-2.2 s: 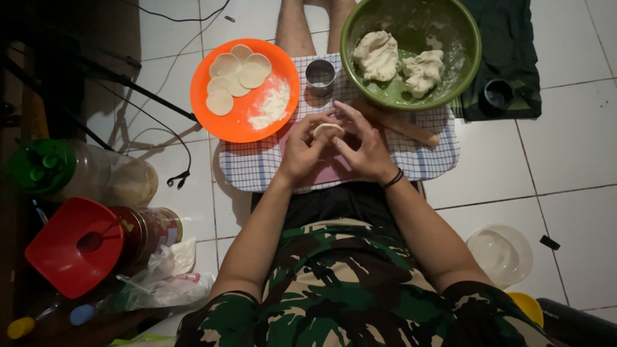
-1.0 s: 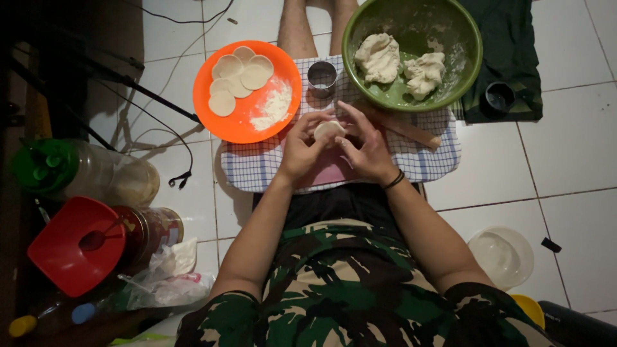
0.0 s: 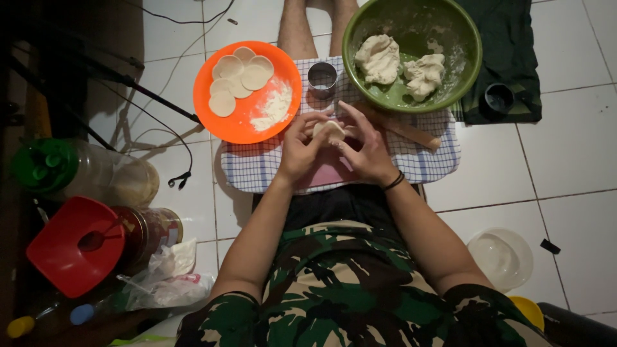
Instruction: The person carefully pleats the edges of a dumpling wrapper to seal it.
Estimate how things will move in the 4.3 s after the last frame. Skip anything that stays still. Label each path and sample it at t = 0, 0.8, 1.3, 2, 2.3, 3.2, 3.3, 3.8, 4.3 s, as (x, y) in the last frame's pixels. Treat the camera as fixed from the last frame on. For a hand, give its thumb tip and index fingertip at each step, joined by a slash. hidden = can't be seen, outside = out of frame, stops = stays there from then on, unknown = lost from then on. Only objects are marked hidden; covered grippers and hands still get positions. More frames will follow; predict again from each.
left hand: (332, 127)/(330, 112) (336, 131)/(335, 110) (328, 123)/(330, 111) (326, 123)/(328, 114) (331, 125)/(336, 118) (331, 124)/(331, 119) (332, 125)/(332, 120) (325, 123)/(328, 112) (330, 129)/(343, 123)

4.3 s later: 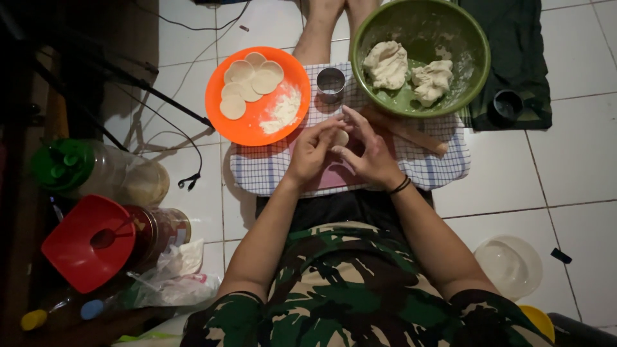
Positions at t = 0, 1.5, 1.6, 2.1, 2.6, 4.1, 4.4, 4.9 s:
left hand: (337, 132)/(350, 126) (339, 134)/(339, 114) (347, 139)/(342, 114) (342, 132)/(345, 115) (344, 134)/(342, 117) (349, 140)/(344, 113) (344, 132)/(350, 126) (348, 135)/(339, 128)
right hand: (331, 151)/(342, 106) (347, 144)/(354, 104) (342, 145)/(347, 105) (344, 147)/(353, 103) (339, 151)/(349, 103) (343, 143)/(350, 101) (338, 152)/(342, 102) (341, 147)/(342, 103)

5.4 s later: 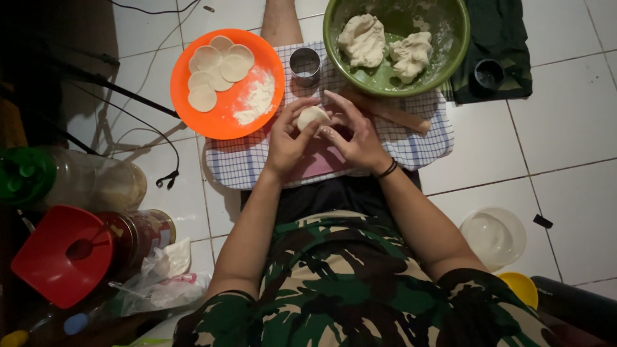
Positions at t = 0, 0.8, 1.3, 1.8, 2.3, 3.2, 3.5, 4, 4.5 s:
round white dumpling wrapper: (312, 119) (317, 126) (321, 123) (321, 120) (322, 120) (321, 127) stops
left hand: (322, 123)/(315, 95) (324, 122)/(328, 110) (320, 123)/(320, 118) (321, 116)/(318, 102) (321, 120)/(317, 109) (334, 134)/(327, 116) (329, 128)/(319, 111) (325, 123)/(315, 113) (332, 129)/(320, 119)
right hand: (323, 131)/(324, 88) (314, 149)/(315, 95) (322, 135)/(323, 92) (317, 139)/(326, 91) (316, 137)/(324, 92) (319, 146)/(313, 98) (332, 133)/(325, 89) (327, 138)/(321, 95) (322, 141)/(317, 99)

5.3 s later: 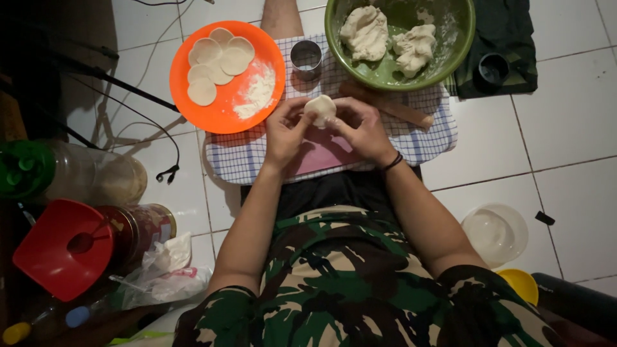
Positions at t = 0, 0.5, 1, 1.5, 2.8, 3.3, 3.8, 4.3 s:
right hand: (324, 123)/(324, 108) (327, 120)/(324, 113) (330, 117)/(327, 117) (320, 138)/(317, 92) (327, 118)/(324, 102) (328, 117)/(322, 106) (327, 120)/(323, 117) (329, 115)/(324, 108)

